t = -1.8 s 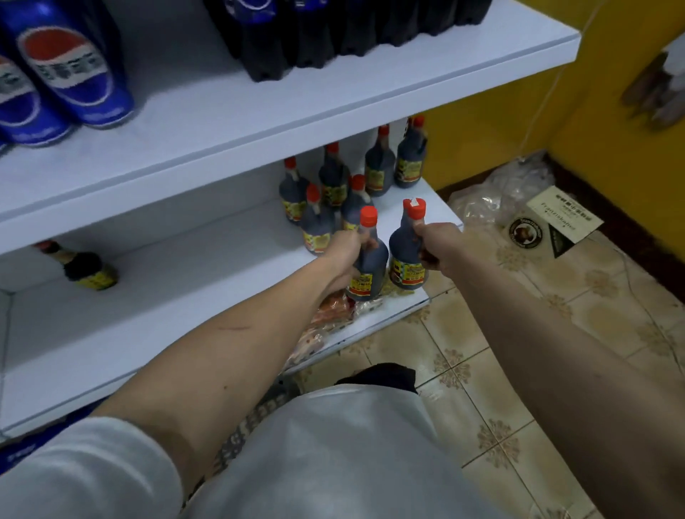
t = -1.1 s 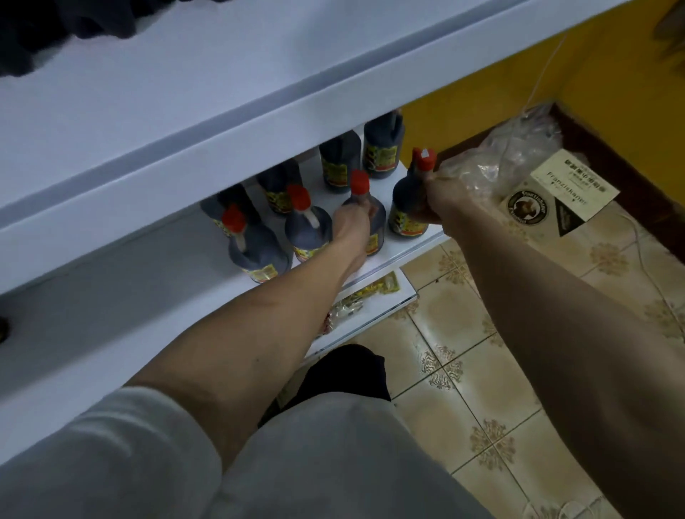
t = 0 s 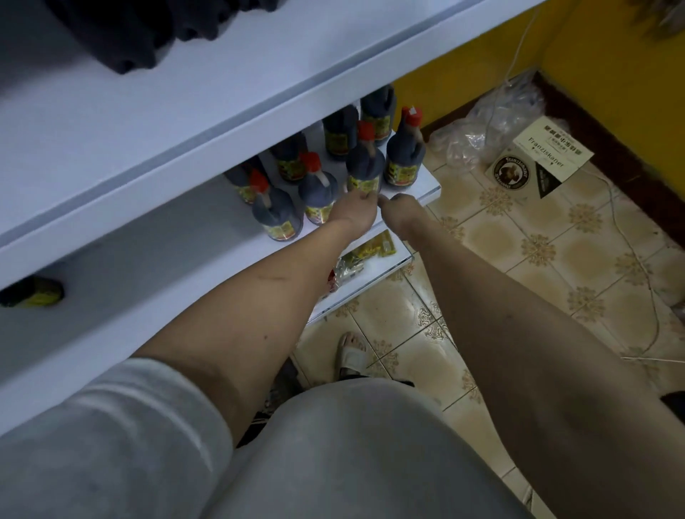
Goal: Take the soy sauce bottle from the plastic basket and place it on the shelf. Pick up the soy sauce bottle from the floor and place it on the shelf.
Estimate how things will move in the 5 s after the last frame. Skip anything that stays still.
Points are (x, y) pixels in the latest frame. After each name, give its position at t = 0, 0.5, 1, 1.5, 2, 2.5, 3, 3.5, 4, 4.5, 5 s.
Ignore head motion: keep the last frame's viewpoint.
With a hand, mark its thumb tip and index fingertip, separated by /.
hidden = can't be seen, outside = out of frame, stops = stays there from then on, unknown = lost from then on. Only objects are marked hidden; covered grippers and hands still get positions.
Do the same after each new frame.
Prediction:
left hand: (369, 193)/(367, 204) (251, 374)/(248, 351) outside/(109, 500) outside outside outside outside outside outside (373, 454)/(371, 437) (381, 427)/(380, 416)
right hand: (378, 198)/(384, 217) (282, 363)/(303, 343) (158, 518)/(198, 459) outside outside outside outside outside outside (388, 496)/(405, 482) (388, 465)/(395, 454)

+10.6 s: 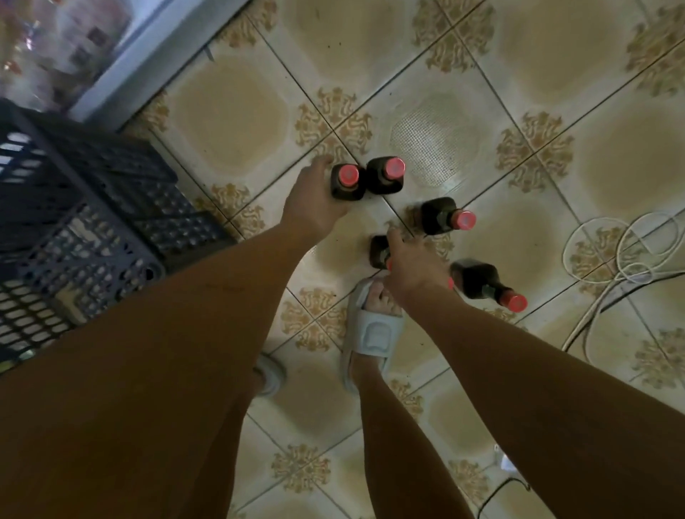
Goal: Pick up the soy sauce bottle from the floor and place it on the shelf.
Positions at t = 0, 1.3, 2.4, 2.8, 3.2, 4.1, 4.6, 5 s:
small soy sauce bottle with yellow label: (347, 181) (31, 48) hidden hidden hidden hidden hidden hidden
small soy sauce bottle with yellow label: (381, 251) (81, 23) hidden hidden hidden hidden hidden hidden
left hand: (348, 206)/(332, 163) outside unknown
right hand: (397, 274)/(395, 238) outside unknown

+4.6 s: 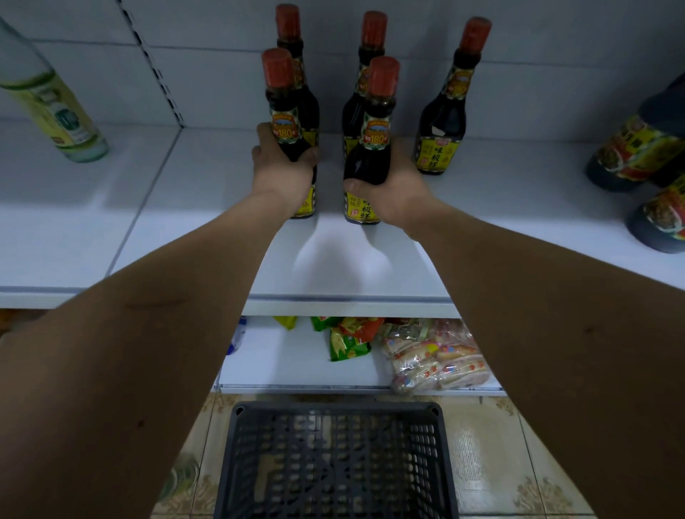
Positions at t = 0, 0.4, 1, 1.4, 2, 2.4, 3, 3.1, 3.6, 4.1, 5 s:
small soy sauce bottle with yellow label: (369, 153) (353, 158) stops
small soy sauce bottle with yellow label: outside outside outside outside outside outside outside outside outside (619, 428) (475, 208)
small soy sauce bottle with yellow label: outside outside outside outside outside outside outside outside outside outside (598, 221)
left hand: (315, 149)/(285, 132) (305, 190)/(245, 172) (569, 318)/(556, 296) outside outside outside outside outside outside outside/(670, 388) (527, 143)/(511, 151)
right hand: (343, 182)/(371, 146) (375, 246)/(425, 212) (656, 342)/(648, 310) outside outside outside outside outside outside outside (607, 168)/(603, 186)

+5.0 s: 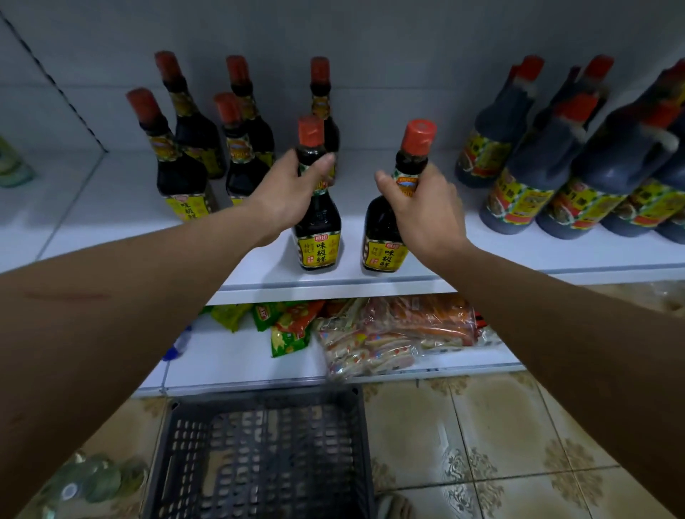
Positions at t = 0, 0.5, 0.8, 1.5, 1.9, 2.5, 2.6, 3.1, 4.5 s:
small soy sauce bottle with yellow label: (317, 205) (325, 199) (327, 199) (326, 174) (326, 172) (327, 173) (328, 172) (327, 169) hidden
small soy sauce bottle with yellow label: (393, 209) (390, 206) (389, 206) (376, 164) (372, 138) (369, 126) (369, 124) stops
left hand: (330, 154)/(328, 160) (339, 160)/(334, 156) (358, 192)/(333, 180) (347, 178)/(335, 162) (343, 175)/(331, 164) (342, 172)/(329, 161) (342, 172)/(329, 161) (343, 168)/(328, 160) (415, 425)/(415, 403)
right hand: (383, 170)/(398, 182) (373, 182)/(389, 182) (364, 210)/(381, 194) (355, 164)/(373, 157) (352, 142)/(372, 135) (350, 129)/(372, 122) (350, 126)/(372, 120) (361, 145)/(379, 139) (473, 441)/(473, 419)

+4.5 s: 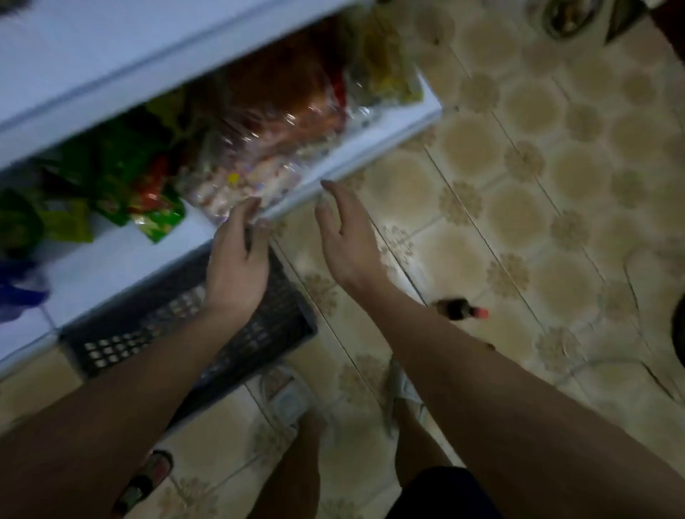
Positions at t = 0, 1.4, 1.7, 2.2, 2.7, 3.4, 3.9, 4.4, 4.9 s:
small soy sauce bottle with yellow label: (459, 309) (515, 327) (515, 328) (542, 310) (511, 238) outside outside outside outside
small soy sauce bottle with yellow label: hidden (502, 359) (507, 359) (532, 329) (532, 265) (420, 25) outside outside outside
left hand: (269, 223)/(267, 204) (482, 327)/(480, 309) (484, 317)/(482, 309) (497, 260)/(490, 259) (459, 151)/(464, 176) outside outside outside outside
right hand: (330, 209)/(331, 190) (502, 363)/(508, 359) (515, 358)/(515, 357) (564, 310)/(555, 309) (583, 194)/(556, 218) outside outside outside outside

